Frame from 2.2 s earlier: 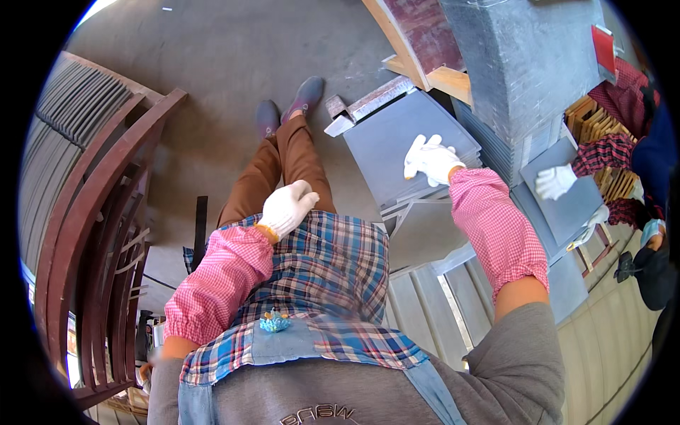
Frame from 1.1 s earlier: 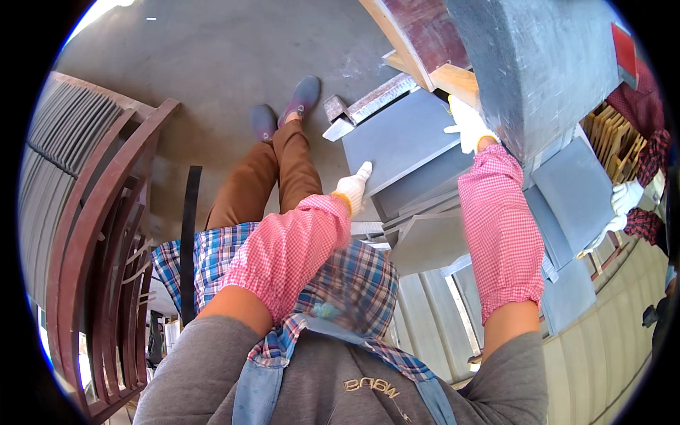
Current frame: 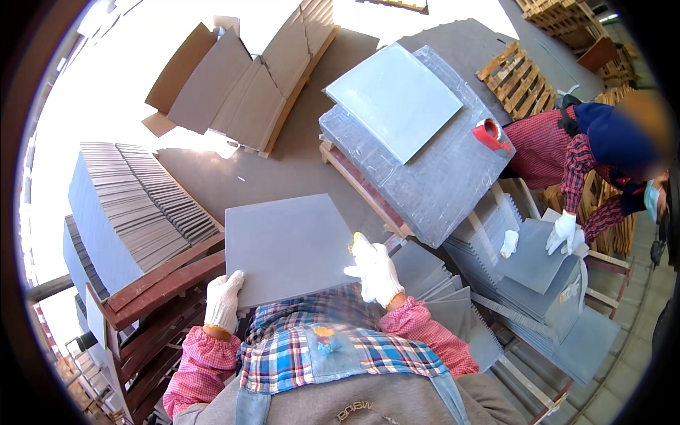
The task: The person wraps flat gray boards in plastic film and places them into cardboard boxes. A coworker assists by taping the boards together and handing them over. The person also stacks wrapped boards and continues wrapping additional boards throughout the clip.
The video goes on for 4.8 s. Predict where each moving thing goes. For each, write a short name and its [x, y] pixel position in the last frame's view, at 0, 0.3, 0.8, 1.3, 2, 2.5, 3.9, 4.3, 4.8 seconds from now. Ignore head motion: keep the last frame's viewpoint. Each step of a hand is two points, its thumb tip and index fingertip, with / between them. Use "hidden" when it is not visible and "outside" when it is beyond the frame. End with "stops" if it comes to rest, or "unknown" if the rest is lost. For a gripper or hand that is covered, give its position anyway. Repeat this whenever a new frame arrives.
flat gray square board: [289, 250] [302, 196] [395, 84] [401, 87] [397, 86] [387, 85] [372, 70] stops
clear plastic film sheet: hidden hidden hidden hidden hidden hidden [206, 75] [212, 73] [188, 71]
left hand: [238, 270]/[246, 280] [236, 229]/[244, 237] [343, 72]/[336, 83] [351, 77]/[337, 81] [349, 84]/[335, 80] [267, 37]/[262, 28] [186, 93]/[186, 101] [213, 93]/[205, 85] [184, 73]/[187, 81]
right hand: [356, 254]/[362, 245] [383, 234]/[392, 219] [427, 155]/[439, 153] [412, 150]/[425, 152] [439, 127]/[451, 119] [396, 55]/[403, 46] [387, 121]/[401, 104] [317, 104]/[325, 85] [200, 64]/[198, 51]

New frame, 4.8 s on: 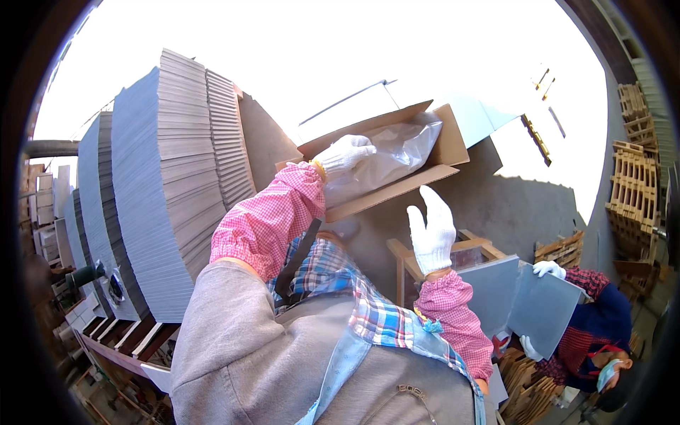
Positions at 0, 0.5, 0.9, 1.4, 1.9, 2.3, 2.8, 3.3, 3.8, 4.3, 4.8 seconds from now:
clear plastic film sheet: [382, 157] [363, 176] [378, 168] [362, 191] [383, 172] [396, 169] [398, 185] [466, 213] [474, 274] [447, 332] [459, 308]
clear plastic film sheet: hidden hidden hidden hidden hidden hidden hidden [369, 159] [410, 195] [441, 191] [441, 191]
left hand: [375, 149]/[369, 158] [349, 140]/[350, 145] [362, 152]/[368, 157] [376, 149]/[375, 155] [335, 135]/[325, 133] [428, 202]/[415, 183] [382, 152]/[375, 162] [331, 169]/[327, 166] [438, 186]/[449, 162] [435, 321]/[434, 313] [490, 275]/[486, 268]
right hand: [413, 210]/[425, 189] [392, 165]/[391, 170] [406, 171]/[401, 170] [372, 168]/[379, 156] [437, 171]/[434, 166] [438, 176]/[431, 169] [446, 186]/[441, 184] [495, 257]/[494, 253] [473, 316]/[472, 312] [446, 356]/[441, 352] [474, 331]/[471, 327]

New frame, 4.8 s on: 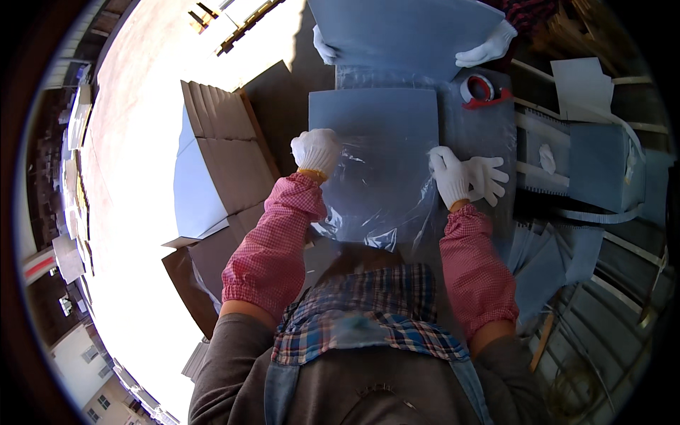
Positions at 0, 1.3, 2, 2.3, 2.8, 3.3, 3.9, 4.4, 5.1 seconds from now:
clear plastic film sheet: [374, 194] [373, 162] [373, 195] hidden hidden hidden hidden hidden hidden
left hand: [331, 144]/[324, 147] [365, 145]/[375, 133] [331, 182]/[318, 150] [315, 181]/[309, 170] [301, 191]/[310, 194] [331, 258]/[331, 259] outside outside/[544, 420] [356, 280]/[352, 276]
right hand: [435, 154]/[431, 154] [393, 151]/[393, 132] [424, 210]/[440, 170] [424, 208]/[449, 181] [441, 213]/[450, 199] [416, 274]/[428, 264] [439, 299]/[450, 291] [478, 300]/[483, 294] [478, 288]/[483, 280]

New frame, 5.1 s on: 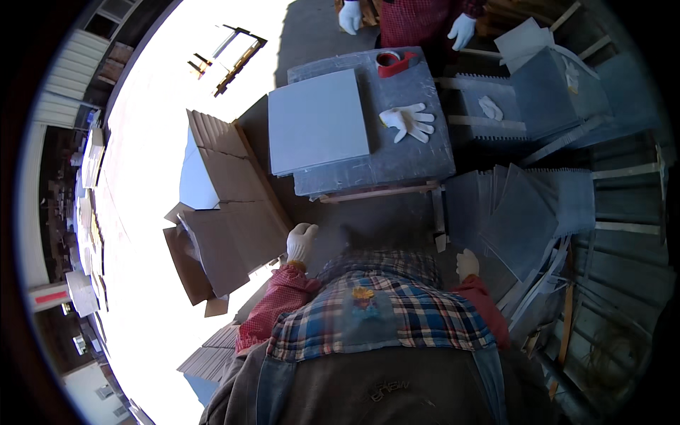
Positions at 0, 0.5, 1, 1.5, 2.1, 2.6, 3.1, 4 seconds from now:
clear plastic film sheet: hidden [180, 229] [183, 238] [235, 190] [292, 147] [308, 126] [313, 115] [314, 118]
left hand: [314, 226]/[314, 228] [188, 229]/[174, 235] [199, 219]/[197, 225] [282, 195]/[280, 194] [334, 183]/[328, 185] [347, 160]/[342, 163] [359, 142]/[356, 145] [343, 142]/[332, 115]
right hand: [459, 253]/[465, 247] [445, 228]/[446, 220] [368, 188]/[368, 183] [263, 165]/[276, 149] [324, 136]/[341, 121] [345, 119]/[355, 103] [352, 101]/[357, 89] [350, 98]/[351, 81]

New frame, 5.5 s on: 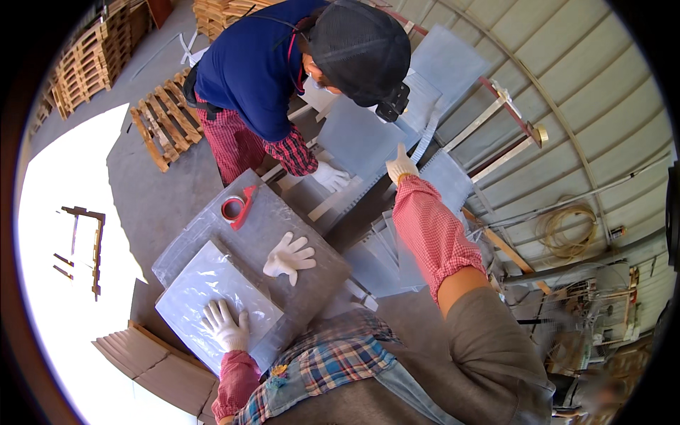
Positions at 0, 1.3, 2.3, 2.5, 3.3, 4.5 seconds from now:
left hand: [243, 314]/[219, 301] [257, 309]/[233, 294] [256, 307]/[232, 294] [257, 306]/[233, 294] [255, 306]/[231, 294] [259, 308]/[237, 292]
right hand: [393, 161]/[401, 149] [383, 290]/[388, 284] [345, 245]/[347, 240] [292, 254]/[294, 244] [232, 262]/[228, 233] [268, 296]/[236, 269]

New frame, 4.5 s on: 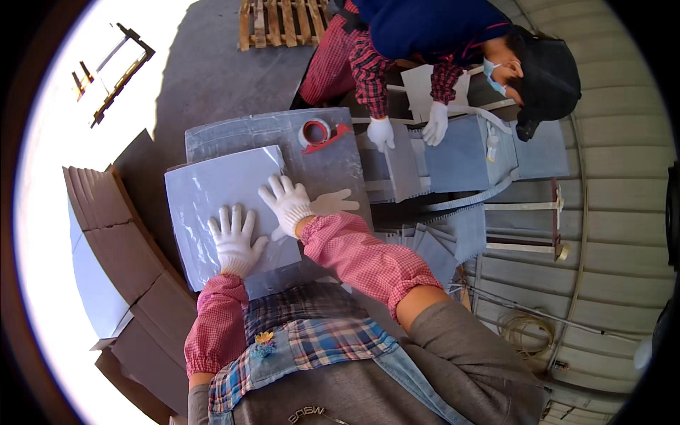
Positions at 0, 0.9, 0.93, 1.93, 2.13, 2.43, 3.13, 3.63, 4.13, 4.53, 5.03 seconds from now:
left hand: [264, 239]/[250, 211] [202, 281]/[208, 288] [204, 283]/[210, 288] [222, 240]/[210, 223] [251, 214]/[238, 191] [249, 213]/[235, 190] [244, 211]/[229, 186] stops

